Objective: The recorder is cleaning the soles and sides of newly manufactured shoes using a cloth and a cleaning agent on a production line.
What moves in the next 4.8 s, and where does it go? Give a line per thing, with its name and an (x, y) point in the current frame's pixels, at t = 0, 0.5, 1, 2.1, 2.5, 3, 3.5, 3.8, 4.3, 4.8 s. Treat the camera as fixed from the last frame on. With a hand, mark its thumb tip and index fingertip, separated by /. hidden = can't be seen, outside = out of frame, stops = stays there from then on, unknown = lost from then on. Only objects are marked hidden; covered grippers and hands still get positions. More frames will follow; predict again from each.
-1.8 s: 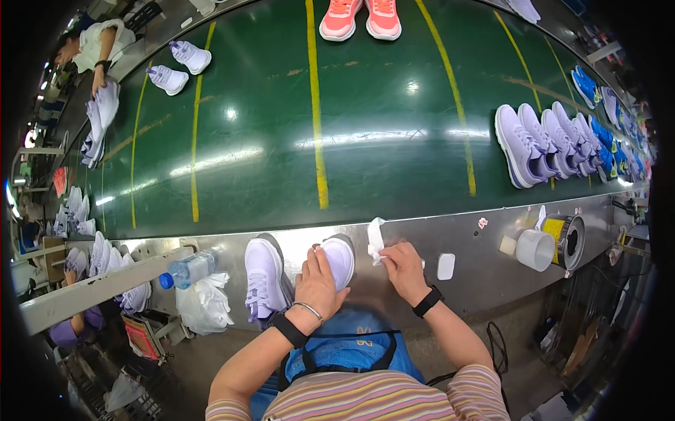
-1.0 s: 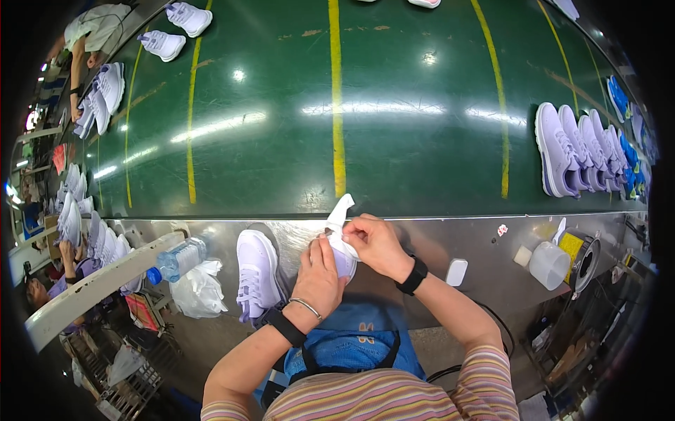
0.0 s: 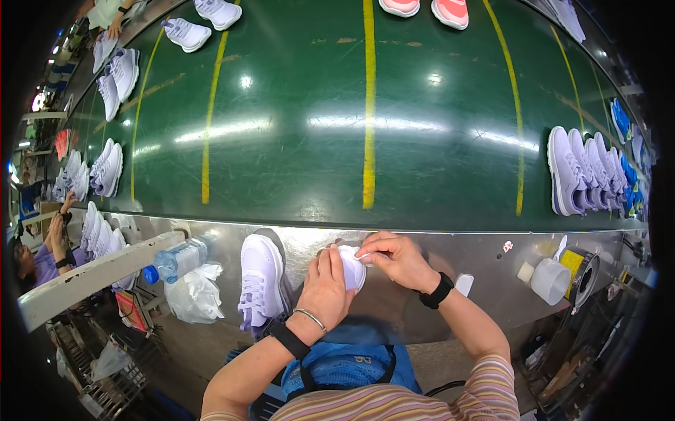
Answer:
white cleaning cloth: (364, 256) (359, 249) (357, 252) (353, 243) (355, 253) (348, 235) (371, 276) (411, 269) stops
lavender sneaker: (345, 274) (347, 274) (344, 274) (343, 272) (341, 273) (340, 274) (332, 279) (328, 290) (327, 285) (333, 291)
lavender sneaker: (262, 280) (262, 280) (262, 280) (262, 280) (262, 280) (262, 280) (262, 280) (262, 280) (269, 265) (283, 276)
left hand: (350, 290)/(332, 247) (351, 290)/(334, 246) (347, 290)/(330, 246) (346, 286)/(330, 242) (345, 286)/(329, 242) (342, 285)/(328, 241) (338, 282)/(319, 236) (275, 305)/(243, 268) (272, 305)/(249, 259) (266, 294)/(268, 261)
right hand: (365, 259)/(360, 253) (356, 250)/(356, 246) (358, 254)/(355, 250) (352, 244)/(352, 240) (356, 247)/(354, 244) (345, 239)/(344, 235) (379, 277)/(377, 272) (399, 287)/(398, 277) (331, 322)/(347, 294) (336, 313)/(337, 295)

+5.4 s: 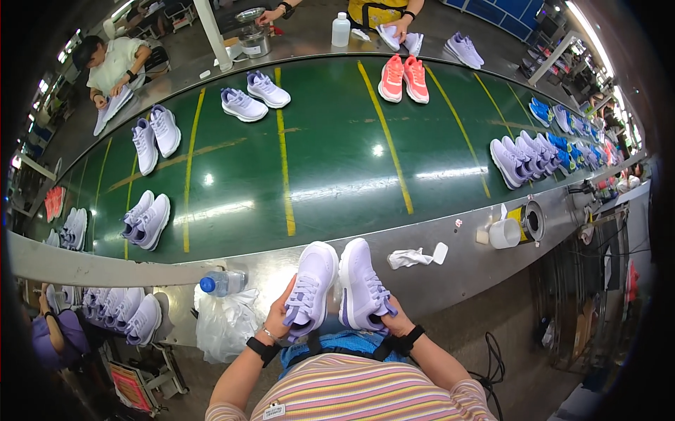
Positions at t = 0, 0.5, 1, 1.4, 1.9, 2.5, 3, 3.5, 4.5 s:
lavender sneaker: (363, 284) (358, 278) (340, 271) (341, 273) (340, 266) (351, 221) (381, 167) (391, 164) (391, 164)
lavender sneaker: (311, 286) (308, 280) (309, 276) (298, 280) (291, 273) (304, 225) (351, 169) (365, 166) (365, 166)
lavender sneaker: (154, 222) (154, 222) (154, 222) (154, 222) (154, 222) (154, 222) (154, 222) (154, 222) (167, 219)
lavender sneaker: (138, 214) (138, 214) (138, 214) (138, 214) (138, 214) (138, 214) (138, 214) (138, 214) (172, 202)
left hand: (305, 307)/(296, 275) (299, 308)/(286, 269) (307, 301)/(285, 271) (282, 275)/(288, 269) (269, 265)/(288, 267) (286, 222)/(310, 221) (363, 193)/(357, 191) (212, 331)/(215, 315) (158, 322)/(155, 322)
right hand: (372, 303)/(367, 290) (369, 301)/(371, 273) (348, 302)/(364, 266) (353, 275)/(354, 263) (364, 254)/(349, 259) (372, 217)/(350, 218) (392, 183)/(396, 178) (221, 195)/(229, 201) (179, 232)/(177, 214)

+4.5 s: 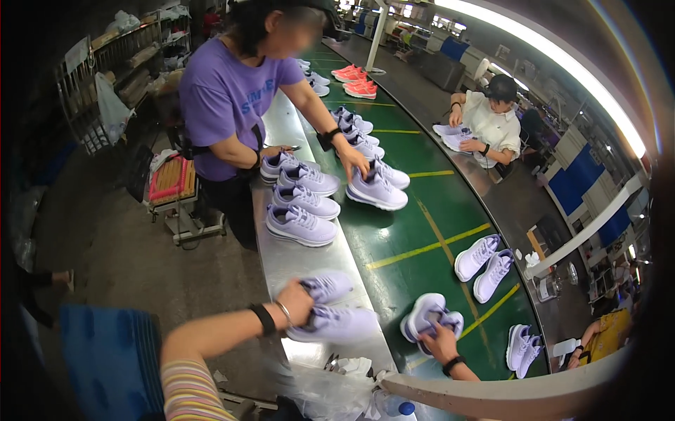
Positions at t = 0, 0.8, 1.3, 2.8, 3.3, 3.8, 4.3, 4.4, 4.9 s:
white cleaning cloth: outside outside outside outside outside outside (408, 418) (406, 417) outside
lavender sneaker: (425, 318) (440, 384) outside outside outside outside outside stops
lavender sneaker: (448, 328) (462, 388) outside outside outside outside stops
lavender sneaker: (333, 325) (380, 347) stops
lavender sneaker: (322, 287) (366, 318) stops
lavender sneaker: (301, 225) (311, 236) (335, 298) (320, 275) stops
lavender sneaker: (307, 202) (311, 207) (323, 268) (302, 241) stops
left hand: (305, 315)/(302, 307) (290, 228)/(290, 222) (307, 300)/(304, 290) outside outside outside/(384, 413) outside stops
right hand: (418, 337)/(430, 326) (454, 340)/(469, 328) outside outside outside outside (405, 418)/(404, 416) stops

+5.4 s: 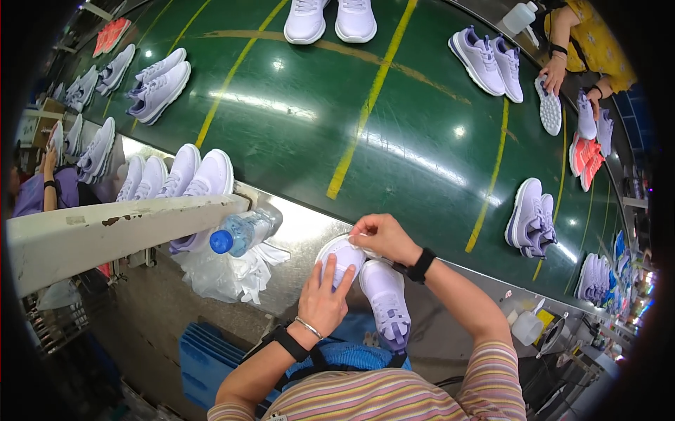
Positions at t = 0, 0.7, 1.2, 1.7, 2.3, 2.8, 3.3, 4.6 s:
white cleaning cloth: (355, 241) (455, 286) (525, 327) (521, 312) (511, 315) (497, 319) (335, 237) (346, 240)
lavender sneaker: (340, 264) (329, 262) (309, 255) (301, 248) (299, 246) (318, 261) stops
left hand: (338, 299)/(354, 269) (323, 298)/(335, 264) (297, 277)/(312, 242) (289, 275)/(301, 238) (287, 274)/(300, 237) (325, 288)/(321, 244) (323, 289)/(324, 253) (323, 290)/(325, 252)
right hand: (357, 234)/(357, 233) (449, 268)/(447, 259) (521, 326)/(523, 324) (517, 312)/(514, 312) (518, 316)/(514, 316) (508, 294)/(507, 284) (338, 233)/(337, 228) (335, 231)/(338, 231)

